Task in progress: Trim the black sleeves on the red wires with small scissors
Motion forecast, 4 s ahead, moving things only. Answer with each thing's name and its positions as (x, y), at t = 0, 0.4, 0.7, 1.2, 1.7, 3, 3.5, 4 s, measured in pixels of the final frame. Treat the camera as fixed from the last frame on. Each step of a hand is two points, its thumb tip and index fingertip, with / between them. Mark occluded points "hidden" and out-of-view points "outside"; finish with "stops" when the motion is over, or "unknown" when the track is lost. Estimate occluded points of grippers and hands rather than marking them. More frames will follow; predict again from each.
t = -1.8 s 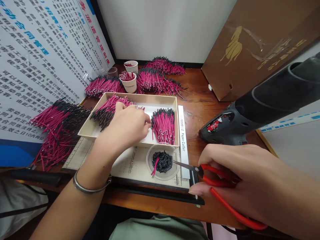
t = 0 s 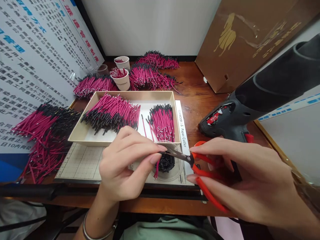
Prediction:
small red-handled scissors: (199, 165) (196, 171) (193, 176) stops

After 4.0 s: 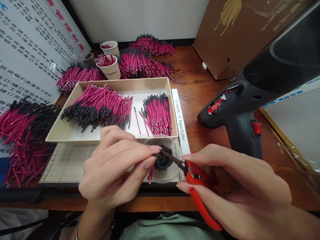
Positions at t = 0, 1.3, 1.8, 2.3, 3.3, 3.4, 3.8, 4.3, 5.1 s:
right hand: (178, 178)/(182, 169) (178, 179)/(185, 169) (180, 177)/(182, 173) (181, 178)/(186, 171) (183, 179)/(186, 173) (182, 179)/(185, 172) (181, 180)/(188, 170) (179, 176)/(183, 169) (185, 178)/(185, 174)

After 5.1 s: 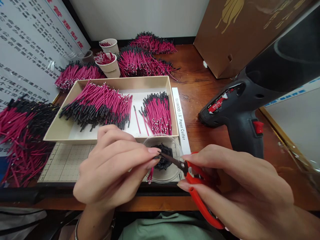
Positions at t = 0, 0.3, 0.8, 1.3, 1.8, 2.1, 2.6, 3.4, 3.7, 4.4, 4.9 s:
small red-handled scissors: (193, 172) (195, 175) (196, 173) (210, 169) (207, 171) (205, 172) (203, 173) (203, 176) (203, 175) (220, 154) (219, 157)
red wire with black sleeve: (157, 157) (156, 157) (152, 154) (124, 133) (144, 143) (155, 150) (152, 147) (74, 91) (70, 100) hidden hidden
left hand: (150, 148)/(160, 155) (150, 147)/(159, 155) (146, 143)/(153, 155) (121, 129)/(132, 133) (141, 139)/(150, 131) (141, 142)/(158, 150) (136, 142)/(161, 145) (73, 90)/(77, 89) (68, 100)/(78, 97) (156, 144)/(156, 169) (159, 148)/(159, 161)
right hand: (185, 177)/(186, 174) (180, 178)/(186, 170) (184, 175)/(185, 170) (195, 169)/(199, 161) (196, 170)/(198, 165) (199, 170)/(200, 169) (192, 172)/(193, 171) (195, 172)/(195, 169) (197, 172)/(196, 167) (199, 149)/(208, 145) (196, 154)/(206, 150)

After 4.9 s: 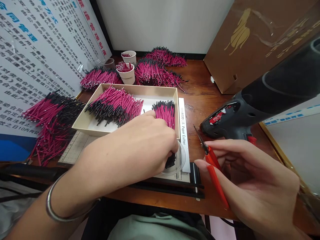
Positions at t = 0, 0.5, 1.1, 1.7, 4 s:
left hand: (162, 148)/(161, 159) (167, 149)/(160, 159) (157, 145)/(157, 157) (155, 141)/(152, 158) (159, 148)/(165, 159)

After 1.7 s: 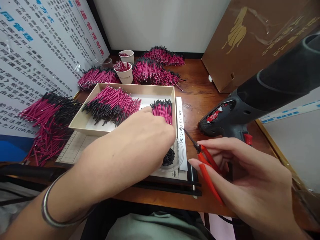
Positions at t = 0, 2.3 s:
left hand: (152, 140)/(149, 157) (155, 145)/(161, 157)

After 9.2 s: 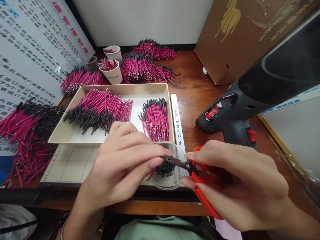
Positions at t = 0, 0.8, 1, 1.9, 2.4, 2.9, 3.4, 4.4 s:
small red-handled scissors: (198, 171) (202, 173) (202, 173) (200, 174) (200, 175) (206, 176) (202, 177) (201, 181)
red wire with black sleeve: (162, 157) (167, 158) (167, 158) (166, 160) (165, 161) (167, 162) (166, 165) (166, 166)
left hand: (160, 153)/(169, 153) (169, 155)/(177, 156) (168, 157)/(176, 160) (169, 160)/(175, 161) (167, 159)/(165, 164) (166, 160)/(164, 163) (168, 163)/(164, 164) (169, 161)/(167, 164)
right hand: (185, 166)/(185, 166) (195, 169)/(194, 167) (197, 171)/(195, 170) (192, 171)/(194, 172) (192, 172)/(191, 172) (193, 171)/(197, 170) (193, 175)/(195, 174) (189, 176)/(189, 175)

